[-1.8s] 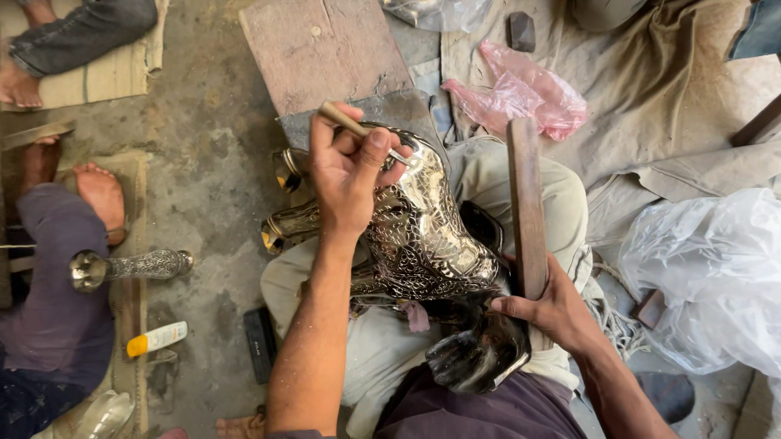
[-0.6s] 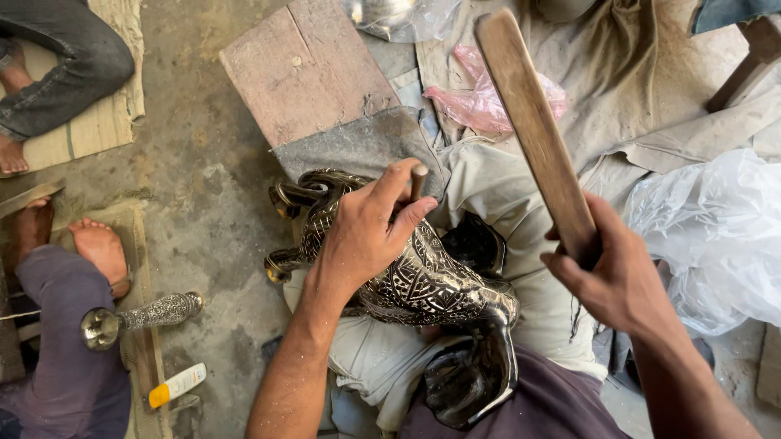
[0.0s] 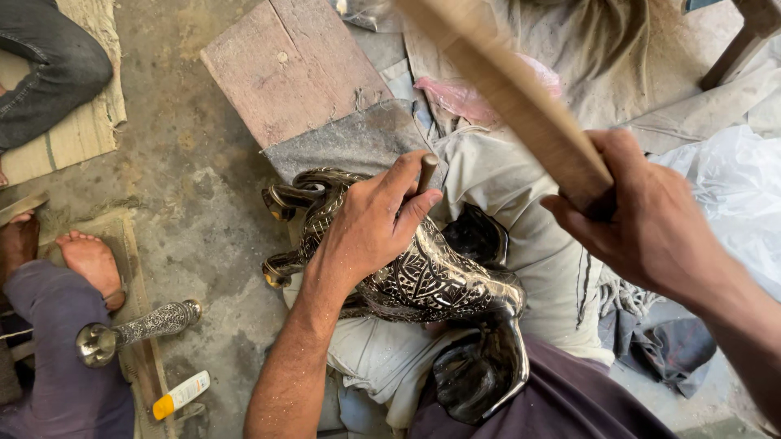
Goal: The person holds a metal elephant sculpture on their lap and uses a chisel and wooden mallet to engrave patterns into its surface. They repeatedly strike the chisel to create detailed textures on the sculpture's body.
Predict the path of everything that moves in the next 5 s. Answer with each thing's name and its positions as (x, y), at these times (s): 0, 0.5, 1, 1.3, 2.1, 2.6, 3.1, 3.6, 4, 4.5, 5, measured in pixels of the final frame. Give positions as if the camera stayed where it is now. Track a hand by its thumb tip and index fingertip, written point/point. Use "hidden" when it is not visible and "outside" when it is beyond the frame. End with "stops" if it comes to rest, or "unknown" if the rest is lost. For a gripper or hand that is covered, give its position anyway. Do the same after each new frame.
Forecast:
small metal chisel: (425, 176) (425, 177) (422, 181) (423, 179) (423, 184) (423, 184) (423, 182) (422, 189) (420, 190) (420, 182) (397, 177)
flat wooden mallet stick: (519, 104) (576, 104) (513, 97) (493, 108) (520, 71) (578, 89) (575, 101) (469, 148) (461, 145) (585, 83) (509, 82)
left hand: (434, 195)/(426, 156) (435, 201)/(425, 161) (434, 198)/(426, 156) (433, 198)/(425, 157) (436, 201)/(428, 164) (433, 203)/(423, 170) (433, 201)/(424, 164) (433, 203)/(426, 156) (432, 203)/(425, 155) (429, 205)/(421, 164) (418, 189)/(405, 170)
right hand: (567, 210)/(589, 172) (559, 195)/(581, 152) (543, 195)/(558, 149) (537, 197)/(551, 164) (527, 174)/(529, 144) (532, 175)/(537, 165) (541, 178)/(546, 165) (539, 179)/(549, 150) (539, 161)/(534, 116) (526, 162)/(530, 136) (534, 166)/(552, 130)

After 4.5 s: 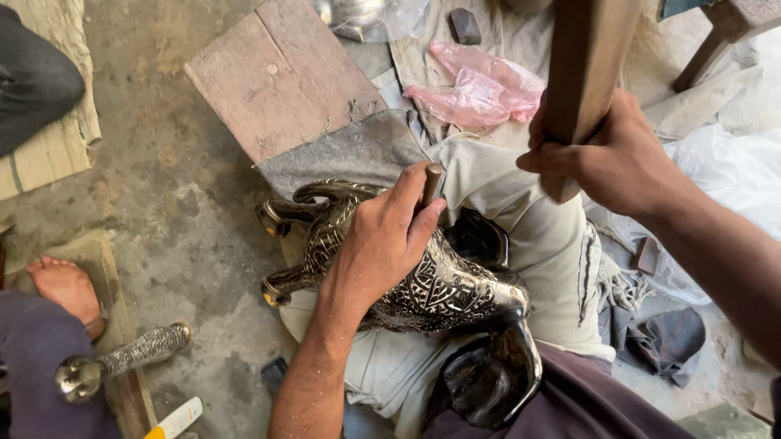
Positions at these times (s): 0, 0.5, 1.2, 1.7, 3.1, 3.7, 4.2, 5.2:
small metal chisel: (431, 185) (409, 182) (429, 196) (420, 213) (420, 219) (424, 210) (428, 220) (422, 215)
flat wooden mallet stick: (586, 83) (510, 84) (502, 97) (482, 109) (474, 172) (588, 109) (477, 185) (477, 166)
left hand: (441, 208)/(431, 168) (431, 192)/(416, 175) (443, 209)/(432, 180) (438, 219)/(422, 198) (437, 220)/(424, 196) (436, 224)/(423, 191) (439, 228)/(430, 186) (433, 228)/(424, 190)
right hand: (531, 161)/(534, 135) (538, 164)/(553, 129) (553, 167)/(550, 149) (541, 181)/(543, 154) (554, 170)/(549, 153) (539, 197)/(557, 174) (533, 215)/(563, 186) (547, 195)/(569, 184)

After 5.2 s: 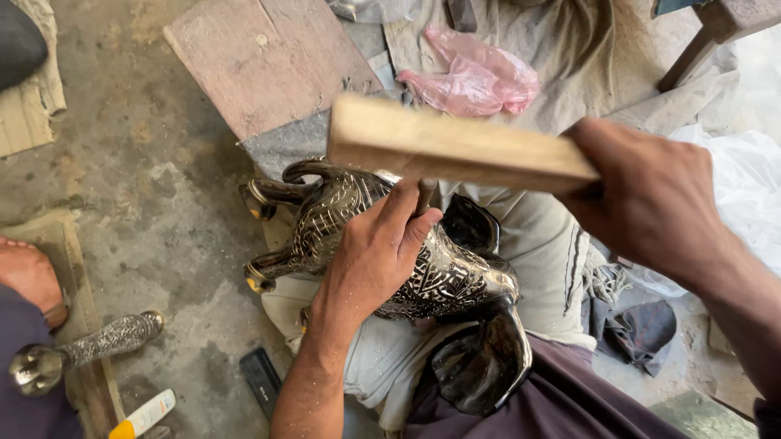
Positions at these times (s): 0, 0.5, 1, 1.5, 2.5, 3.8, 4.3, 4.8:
small metal chisel: (423, 198) (420, 195) (418, 194) (415, 205) (408, 218) (408, 214) (413, 217) (415, 220)
flat wooden mallet stick: (478, 151) (558, 84) (487, 139) (467, 168) (625, 94) (625, 93) (626, 97) (472, 194)
left hand: (435, 212)/(426, 172) (433, 209)/(423, 167) (432, 208)/(425, 170) (434, 208)/(425, 166) (428, 225)/(413, 200) (428, 226)/(417, 195) (429, 229)/(419, 198) (432, 236)/(426, 213)
right hand: (548, 183)/(570, 173) (547, 163)/(570, 147) (555, 169)/(581, 156) (562, 186)/(584, 159) (547, 197)/(552, 163) (533, 183)/(542, 145) (532, 183)/(536, 159) (530, 178)/(541, 166)

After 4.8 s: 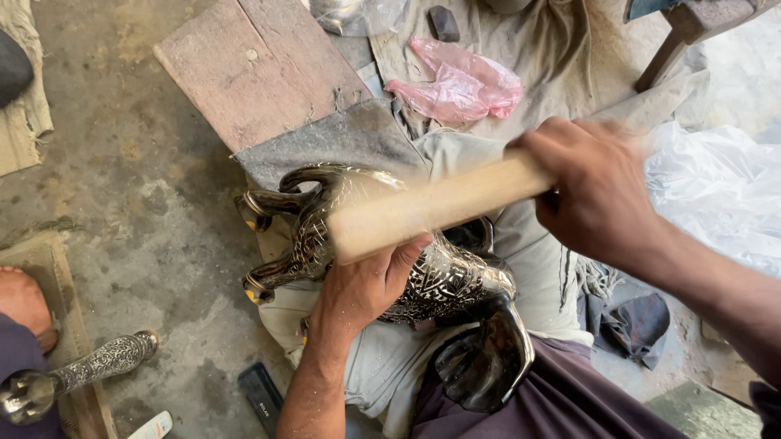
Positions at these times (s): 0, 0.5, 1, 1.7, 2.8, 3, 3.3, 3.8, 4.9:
small metal chisel: (411, 226) (414, 229) (414, 235) (405, 246) (440, 174) (435, 177) (394, 195) (359, 356) (371, 354)
flat wooden mallet stick: (464, 198) (565, 98) (478, 185) (489, 220) (485, 128) (488, 135) (585, 110) (576, 156) (572, 161)
left hand: (428, 240)/(421, 218) (427, 243)/(422, 207) (431, 239)/(427, 210) (424, 244)/(411, 236) (453, 189)/(443, 153) (451, 191)/(438, 153) (417, 215)/(401, 190) (366, 348)/(359, 342) (380, 350)/(370, 345)
right hand: (518, 180)/(528, 168) (522, 176)/(522, 152) (535, 179)/(537, 167) (556, 231)/(571, 209) (568, 199)/(571, 167) (571, 199)/(575, 163) (571, 216)/(580, 175) (548, 198)/(555, 198) (543, 198)/(547, 200)

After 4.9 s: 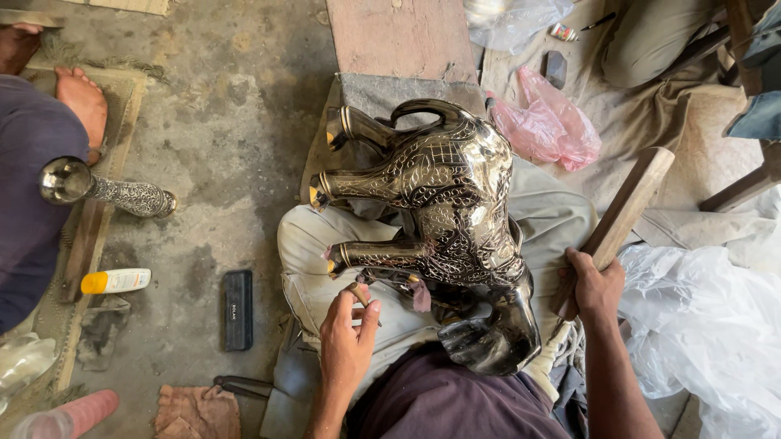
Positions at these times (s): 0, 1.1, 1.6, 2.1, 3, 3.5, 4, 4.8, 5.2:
small metal chisel: (365, 304) hidden hidden hidden (437, 81) (444, 86) (444, 87) (449, 91) (450, 91)
flat wooden mallet stick: (614, 229) (615, 233) (617, 236) (620, 232) (594, 36) (555, 18) outside (551, 32) (534, 44)
left hand: (376, 303)/(367, 296) (445, 378)/(440, 347) (460, 376)/(454, 345) (459, 315)/(456, 288) (462, 90)/(433, 73) (463, 92)/(446, 84) (465, 98)/(449, 91) (467, 100)/(452, 86) (468, 98)/(452, 84)
right hand: (574, 251)/(576, 257) (576, 254)/(577, 260) (576, 253)/(577, 260) (577, 253)/(579, 260) (620, 120)/(643, 74) (604, 19)/(589, 1) (589, 20)/outside (597, 35)/(585, 10) (580, 37)/(576, 17)

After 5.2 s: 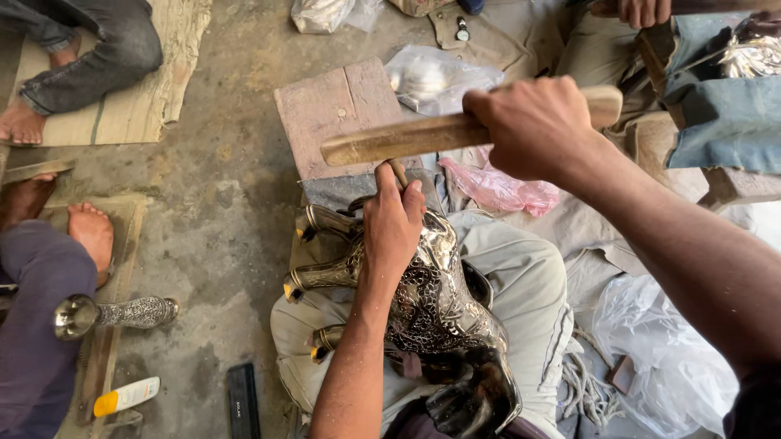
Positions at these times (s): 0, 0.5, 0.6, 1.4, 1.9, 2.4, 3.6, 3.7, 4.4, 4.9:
engraved metal elephant sculpture: (425, 295) (425, 295) (425, 295) (425, 295) (425, 295) (408, 288) (360, 258) stops
small metal chisel: (400, 174) (403, 171) (406, 166) (404, 172) (337, 235) (349, 294) (316, 303) (328, 284) (371, 206) (376, 209)
flat wooden mallet stick: (461, 129) (453, 112) (451, 81) (439, 71) (470, 141) (504, 266) (508, 258) (513, 237) (417, 101) (442, 155)
left hand: (416, 178)/(402, 168) (421, 179)/(405, 167) (420, 179)/(403, 165) (423, 180)/(408, 170) (348, 239)/(333, 225) (351, 294)/(350, 290) (322, 302)/(318, 292) (342, 283)/(329, 268) (392, 208)/(375, 199) (395, 212)/(379, 202)
right hand: (496, 119)/(489, 105) (507, 121)/(492, 101) (511, 131)/(492, 113) (501, 118)/(493, 101) (496, 211)/(502, 179) (486, 296)/(486, 286) (491, 294)/(510, 279) (495, 282)/(513, 264) (438, 144)/(437, 97) (494, 135)/(473, 133)

